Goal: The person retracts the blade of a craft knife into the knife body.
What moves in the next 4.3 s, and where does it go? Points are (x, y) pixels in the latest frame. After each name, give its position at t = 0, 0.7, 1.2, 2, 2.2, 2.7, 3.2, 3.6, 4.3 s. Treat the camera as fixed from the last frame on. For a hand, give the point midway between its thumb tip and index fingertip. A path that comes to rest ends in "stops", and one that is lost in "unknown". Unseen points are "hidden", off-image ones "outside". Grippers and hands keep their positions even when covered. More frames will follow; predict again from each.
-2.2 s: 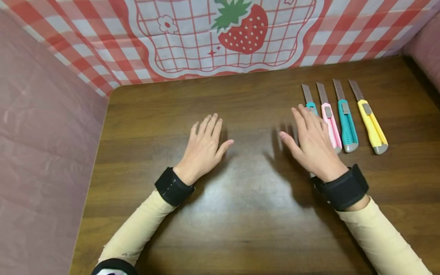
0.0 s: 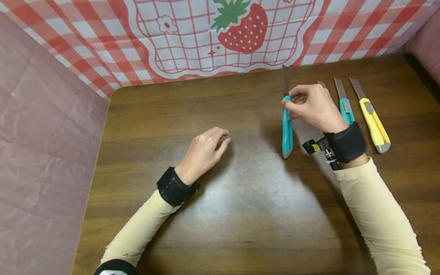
teal craft knife: (287, 122) (263, 122) (275, 120) (275, 111) (271, 112) (267, 111) (263, 111) (264, 113) (263, 107)
left hand: (233, 137) (237, 137) (263, 131) (266, 141) (266, 141) (264, 141) (265, 142) (265, 143) (263, 136)
right hand: (288, 102) (265, 106) (269, 104) (276, 95) (274, 97) (273, 103) (270, 103) stops

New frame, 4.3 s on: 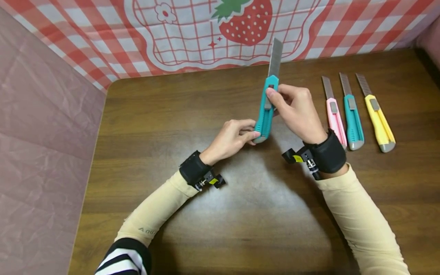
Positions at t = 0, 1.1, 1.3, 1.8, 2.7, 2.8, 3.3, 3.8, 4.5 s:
left hand: (265, 133) (264, 131) (264, 129) (263, 128) (264, 129) (264, 129) (262, 126) stops
right hand: (272, 97) (270, 98) (269, 96) (268, 101) (267, 104) (267, 106) (264, 105) stops

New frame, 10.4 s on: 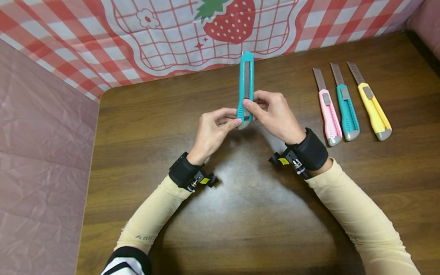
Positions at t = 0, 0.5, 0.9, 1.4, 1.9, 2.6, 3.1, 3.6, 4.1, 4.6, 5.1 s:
teal craft knife: (246, 90) (248, 89) (247, 90) (247, 91) (247, 91) (234, 96) (207, 99) (195, 105) stops
left hand: (246, 117) (246, 117) (246, 117) (244, 117) (244, 114) (234, 111) (208, 109) (196, 113) (195, 115) (193, 110) (193, 107)
right hand: (248, 105) (249, 105) (247, 108) (247, 107) (246, 105) (243, 107) (242, 110) (240, 113) (239, 115) (239, 115) (244, 111)

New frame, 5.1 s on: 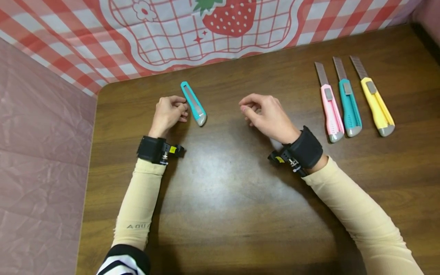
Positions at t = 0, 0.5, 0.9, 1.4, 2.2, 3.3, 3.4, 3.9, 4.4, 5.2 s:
pink craft knife: (331, 107) (331, 107) (331, 107) (331, 107) (324, 104) (266, 107) (265, 107) (260, 109) stops
left hand: (192, 104) (192, 99) (218, 101) (247, 122) (251, 126) (262, 134) (261, 134) (259, 138) (258, 140) (257, 136)
right hand: (245, 107) (312, 74) (335, 75) (330, 90) (322, 90) (271, 92) (270, 92) (263, 92) stops

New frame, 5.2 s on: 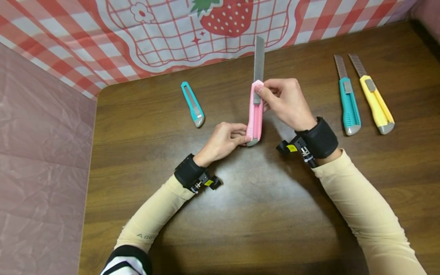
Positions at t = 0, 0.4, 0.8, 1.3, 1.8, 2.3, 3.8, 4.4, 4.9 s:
left hand: (256, 136) (255, 134) (255, 135) (254, 135) (254, 131) stops

